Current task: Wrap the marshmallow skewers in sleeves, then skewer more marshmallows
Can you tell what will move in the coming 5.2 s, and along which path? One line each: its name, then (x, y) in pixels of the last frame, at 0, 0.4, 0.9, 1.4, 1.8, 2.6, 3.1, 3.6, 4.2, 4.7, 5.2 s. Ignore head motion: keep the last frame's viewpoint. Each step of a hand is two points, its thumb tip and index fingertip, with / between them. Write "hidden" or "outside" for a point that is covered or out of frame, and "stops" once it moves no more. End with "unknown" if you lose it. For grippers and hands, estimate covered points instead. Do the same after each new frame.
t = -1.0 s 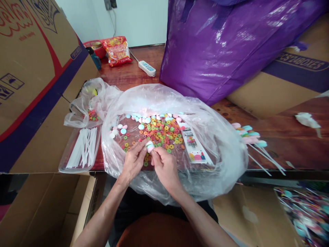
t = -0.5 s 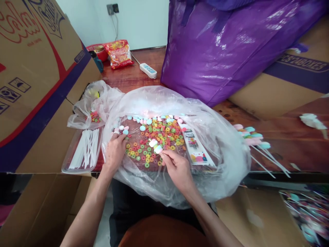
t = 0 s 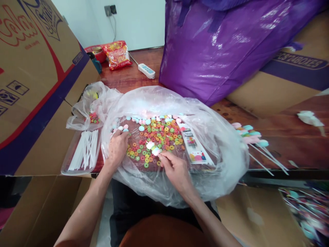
small red candy ring: hidden hidden (130, 140) (132, 138) (141, 141) (141, 141) (143, 143) (147, 141) stops
left hand: (127, 136)/(130, 138) (130, 137)/(133, 138) (132, 139)/(133, 138) (134, 141)/(133, 138) (143, 142)/(141, 140) (141, 139)/(143, 138) (144, 141)/(144, 141) (147, 140)/(150, 141) (126, 130)/(126, 128) (130, 128)/(132, 127) (134, 134)/(134, 133)
right hand: (161, 155)/(158, 159) (163, 156)/(157, 157) (162, 155)/(157, 157) (161, 156)/(156, 158) (158, 156)/(153, 158) (158, 157)/(154, 161) (157, 157)/(154, 162) (152, 151)/(150, 157) (158, 151)/(156, 158) stops

